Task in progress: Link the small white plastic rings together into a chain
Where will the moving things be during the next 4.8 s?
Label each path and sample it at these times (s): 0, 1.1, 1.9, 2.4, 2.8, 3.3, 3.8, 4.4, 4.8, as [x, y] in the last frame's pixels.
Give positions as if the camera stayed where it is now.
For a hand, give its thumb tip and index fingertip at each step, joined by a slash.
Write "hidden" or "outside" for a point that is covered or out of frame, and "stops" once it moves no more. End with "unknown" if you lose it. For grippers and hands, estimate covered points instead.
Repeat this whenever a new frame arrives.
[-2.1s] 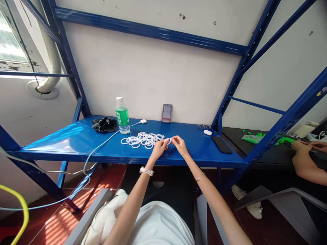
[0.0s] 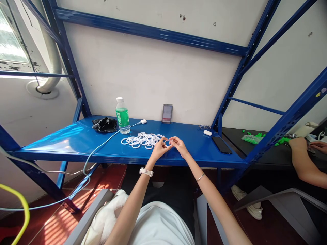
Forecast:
left hand: [173, 145]/[169, 142] [165, 140]/[166, 142] [170, 143]/[169, 137] [171, 143]/[169, 139] [171, 144]/[169, 139] [172, 144]/[170, 140] [168, 139]/[169, 148] [172, 145]/[169, 138] [171, 145]/[168, 138]

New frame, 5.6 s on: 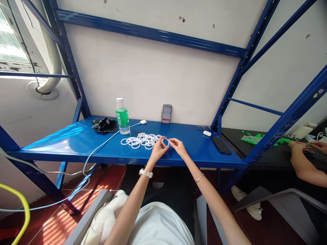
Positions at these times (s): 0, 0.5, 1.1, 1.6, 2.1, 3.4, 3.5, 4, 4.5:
white plastic ring chain: [166, 142] [166, 142] [167, 142] [167, 143] [167, 141] [174, 140] stops
left hand: [170, 146]/[168, 139] [170, 145]/[168, 139] [168, 141]/[167, 150] [166, 139]/[167, 149] [168, 141]/[168, 141] [169, 144]/[168, 143] [168, 143]/[168, 144] [160, 147]/[165, 140] [161, 146]/[165, 139]
right hand: [169, 142]/[168, 141] [170, 141]/[169, 141] [171, 140]/[170, 142] [170, 141]/[169, 141] [170, 141]/[170, 141] [177, 137]/[178, 138] [177, 138]/[178, 139] stops

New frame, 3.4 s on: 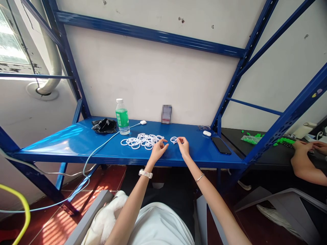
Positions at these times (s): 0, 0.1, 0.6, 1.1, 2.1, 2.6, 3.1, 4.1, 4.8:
small white plastic ring: hidden hidden hidden hidden [159, 136] [168, 137] [168, 139] stops
left hand: [169, 144]/[168, 143] [168, 143]/[168, 144] [160, 147]/[165, 141] [161, 146]/[164, 139] [160, 140]/[164, 139] [166, 138]/[169, 135] [169, 140]/[172, 138] [172, 143]/[171, 137] [172, 143]/[171, 138]
right hand: [177, 137]/[178, 139] [177, 138]/[178, 139] [177, 140]/[177, 139] [176, 140]/[175, 140] [176, 141]/[175, 140] [175, 140]/[173, 139] stops

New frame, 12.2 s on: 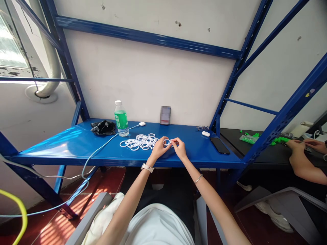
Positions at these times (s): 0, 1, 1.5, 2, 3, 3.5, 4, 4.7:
left hand: [171, 144]/[169, 140] [171, 143]/[168, 138] [171, 143]/[168, 138] [162, 142]/[163, 139] [165, 140]/[169, 139] [167, 142]/[170, 140] [165, 145]/[170, 141] [168, 142]/[170, 140]

